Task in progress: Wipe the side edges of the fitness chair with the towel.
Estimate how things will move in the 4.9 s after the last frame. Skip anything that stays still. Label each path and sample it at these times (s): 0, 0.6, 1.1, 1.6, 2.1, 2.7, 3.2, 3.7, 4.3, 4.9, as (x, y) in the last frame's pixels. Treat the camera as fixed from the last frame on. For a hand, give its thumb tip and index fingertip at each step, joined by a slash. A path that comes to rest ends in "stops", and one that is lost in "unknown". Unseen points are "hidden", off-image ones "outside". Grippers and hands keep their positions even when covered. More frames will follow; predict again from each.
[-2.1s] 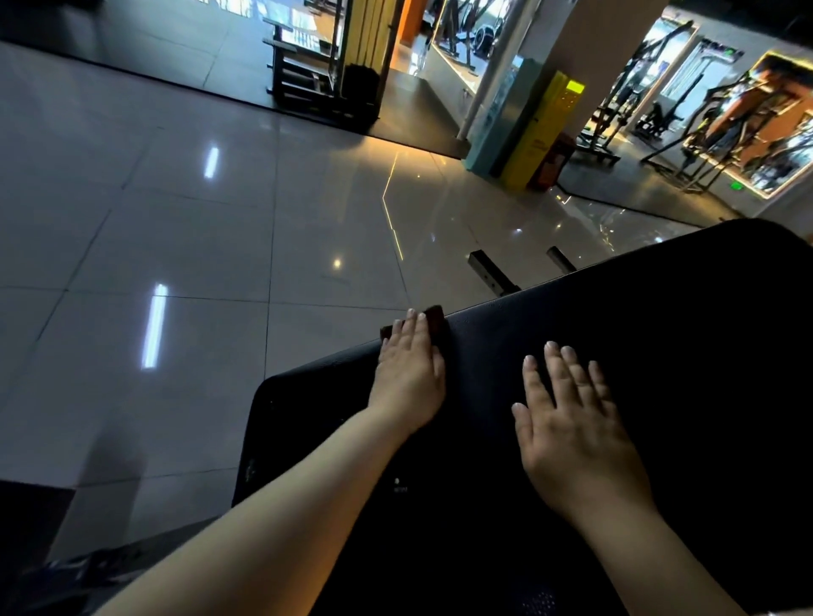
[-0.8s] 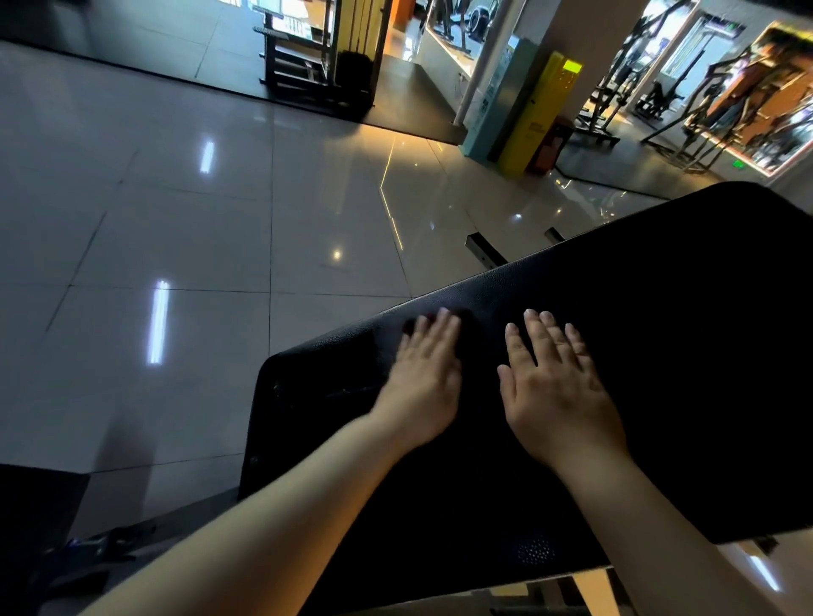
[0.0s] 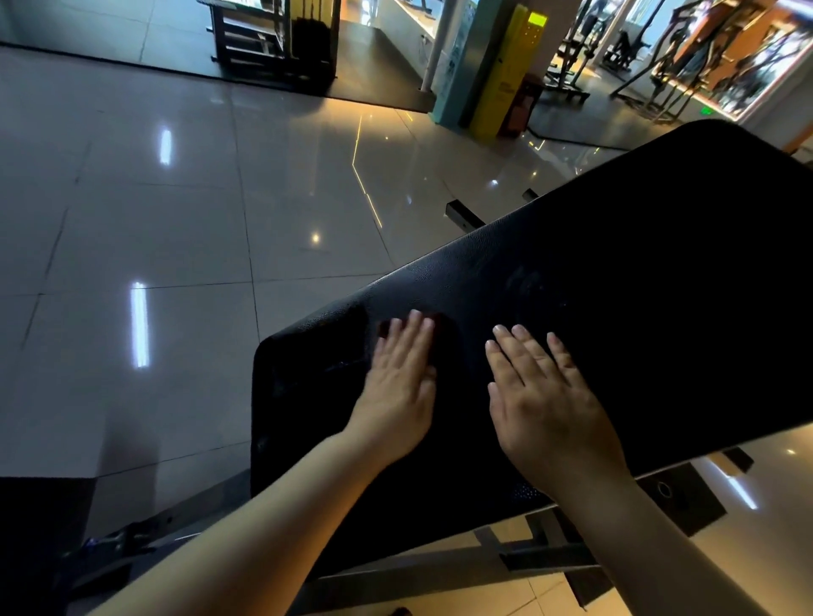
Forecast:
dark reddish-brown towel: (409, 333) (429, 383) (402, 363) (362, 335) (353, 327) (419, 367) (386, 334) (403, 306) (451, 304) (486, 305)
left hand: (430, 370)/(429, 315) (422, 430)/(441, 377) (406, 402)/(406, 350) (369, 362)/(366, 322) (363, 367)/(375, 309) (389, 410)/(424, 364) (373, 363)/(391, 318) (384, 333)/(402, 294) (437, 349)/(464, 304) (461, 331)/(492, 294)
right hand: (497, 387)/(501, 342) (499, 385)/(500, 346) (505, 390)/(504, 346) (505, 393)/(502, 348) (440, 420)/(465, 382) (448, 423)/(478, 389) (406, 464)/(450, 428) (435, 442)/(496, 425) (434, 437)/(495, 429) (441, 432)/(504, 427)

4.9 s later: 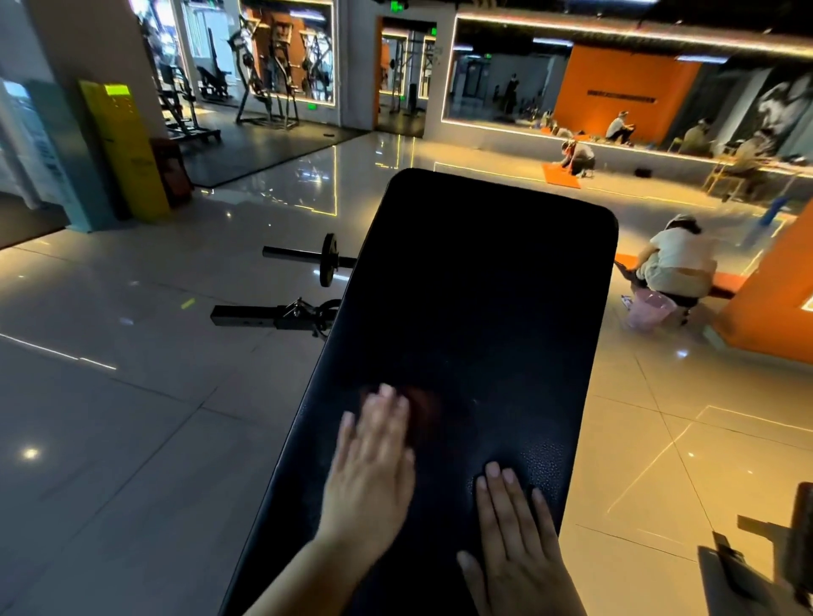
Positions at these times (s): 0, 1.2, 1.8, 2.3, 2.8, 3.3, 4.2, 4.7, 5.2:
dark reddish-brown towel: (400, 410) (429, 404) (416, 429) (424, 404) (374, 404) (334, 431) (333, 444) (398, 409) (437, 412)
left hand: (404, 449)/(395, 397) (337, 467)/(328, 417) (336, 463)/(323, 422) (317, 478)/(319, 428) (313, 513)/(310, 447) (312, 506)/(311, 450) (312, 499)/(306, 447) (326, 506)/(304, 459) (355, 500)/(331, 455)
right hand: (469, 538)/(493, 479) (426, 449)/(445, 393) (447, 455)/(431, 411) (477, 439)/(441, 387) (416, 435)/(378, 381) (372, 469)/(335, 428) (384, 463)/(343, 432) (434, 440)/(414, 395) (461, 468)/(450, 413)

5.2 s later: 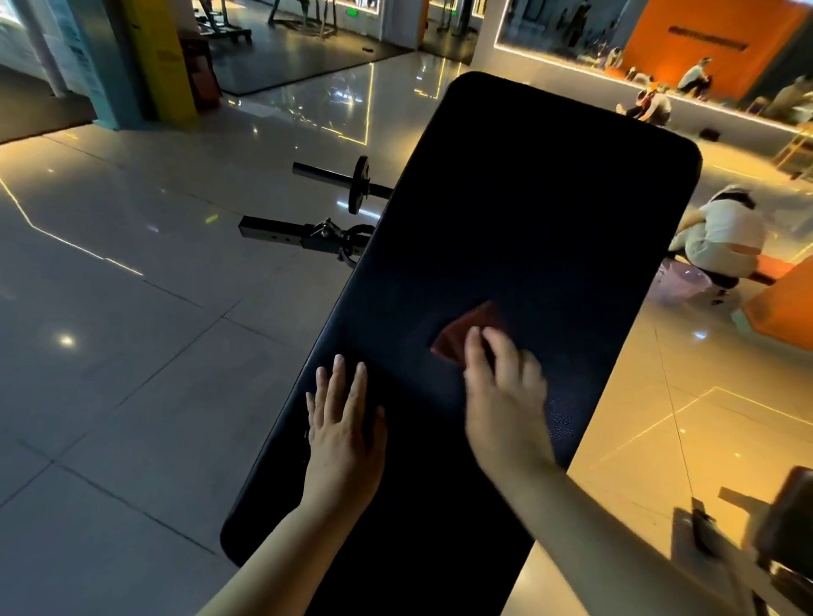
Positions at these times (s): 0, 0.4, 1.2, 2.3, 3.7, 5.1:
dark reddish-brown towel: (467, 337) (449, 368) (451, 360) (438, 314) (564, 276) (481, 387)
left hand: (378, 405)/(360, 361) (458, 404)/(436, 359) (449, 396)/(441, 347) (428, 345)/(431, 298) (558, 302)/(559, 258) (487, 429)/(485, 375)
right hand: (484, 392)/(481, 339) (453, 406)/(448, 397) (538, 381)/(548, 335) (534, 374)/(547, 334) (568, 386)/(601, 342) (530, 494)/(558, 432)

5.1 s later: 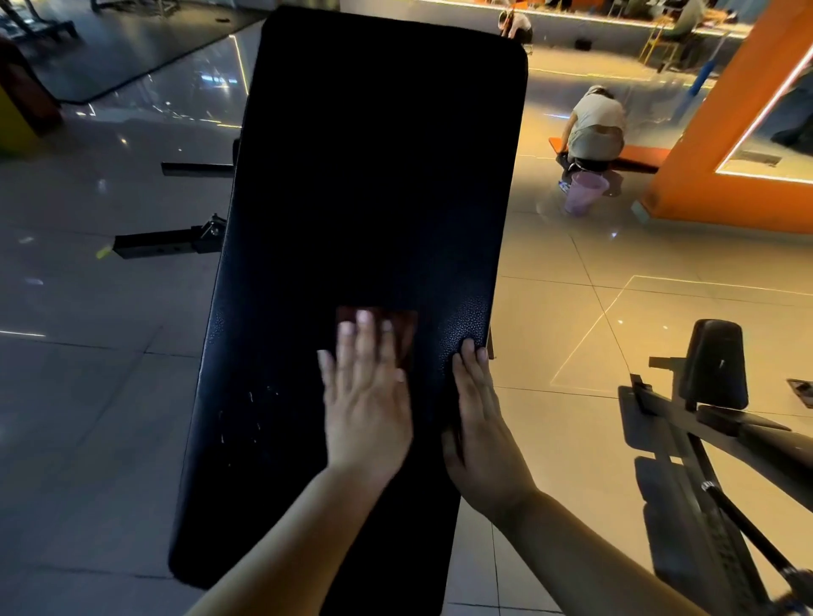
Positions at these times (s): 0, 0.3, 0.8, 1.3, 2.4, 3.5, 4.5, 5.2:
dark reddish-brown towel: (379, 335) (424, 283) (412, 312) (346, 376) (201, 365) (245, 362) (283, 445) (361, 430)
left hand: (395, 373)/(380, 323) (419, 319)/(419, 268) (408, 358)/(405, 304) (355, 444)/(365, 382) (235, 378)/(184, 361) (256, 391)/(229, 357) (319, 451)/(266, 453) (424, 449)/(375, 415)
right hand: (450, 418)/(460, 355) (439, 418)/(458, 364) (462, 381)/(463, 352) (395, 382)/(400, 333) (395, 379)/(401, 333) (391, 378)/(398, 332) (433, 331)/(406, 298) (399, 359)/(369, 330)

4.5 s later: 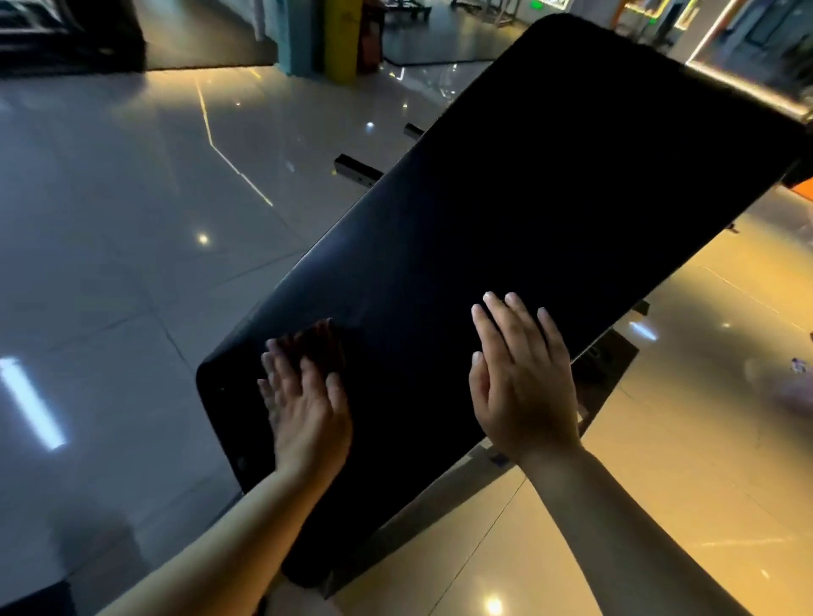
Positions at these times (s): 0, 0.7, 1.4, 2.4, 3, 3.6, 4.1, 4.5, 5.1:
dark reddish-brown towel: (310, 348) (365, 381) (332, 261) (400, 298) (354, 368) (293, 416) (238, 434) (203, 395) (242, 412)
left hand: (327, 373)/(297, 345) (399, 440)/(384, 380) (367, 269)/(335, 242) (446, 316)/(406, 277) (371, 412)/(350, 364) (336, 437)/(301, 401) (277, 449)/(240, 418) (232, 400)/(204, 378) (281, 439)/(250, 400)
right hand: (484, 351)/(484, 308) (438, 352)/(433, 312) (440, 298)/(427, 266) (500, 319)/(479, 284) (423, 351)/(415, 311) (365, 378)/(361, 337) (320, 367)/(337, 344) (314, 368)/(325, 338) (318, 373)/(318, 335)

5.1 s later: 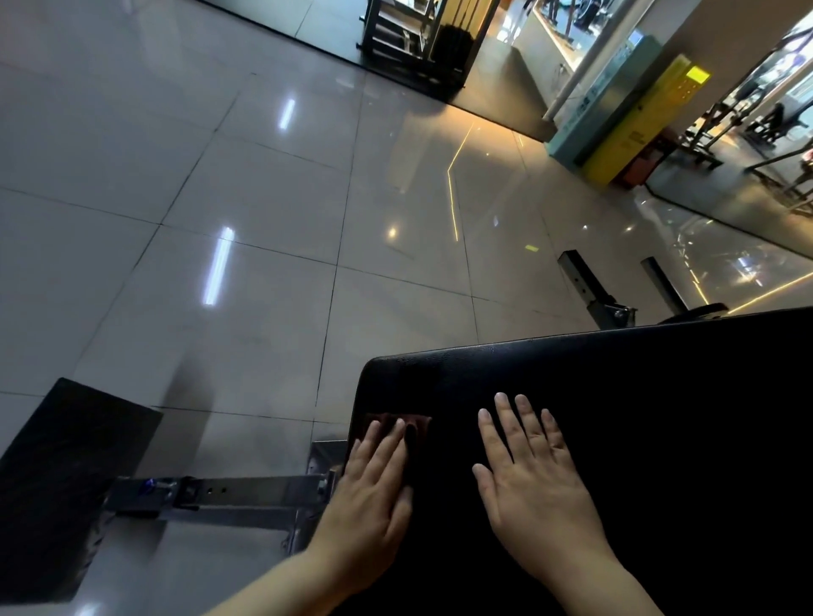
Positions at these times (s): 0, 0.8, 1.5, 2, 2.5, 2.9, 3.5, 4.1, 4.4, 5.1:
dark reddish-brown towel: (395, 433) (504, 376) (537, 407) (490, 487) (423, 486) (370, 496) (376, 411) (387, 362) (383, 487) (379, 516)
left hand: (410, 488)/(406, 428) (513, 430)/(520, 375) (554, 462)/(547, 399) (479, 550)/(497, 479) (433, 525)/(419, 464) (381, 529)/(377, 477) (385, 435)/(376, 393) (401, 384)/(389, 353) (398, 539)/(393, 475) (411, 539)/(386, 489)
right hand: (481, 458)/(496, 417) (525, 461)/(549, 417) (584, 488)/(602, 440) (549, 512)/(546, 457) (532, 528)/(526, 471) (530, 523)/(523, 469) (435, 463)/(441, 420) (423, 450)/(432, 418) (433, 463)/(430, 420) (498, 600)/(487, 531)

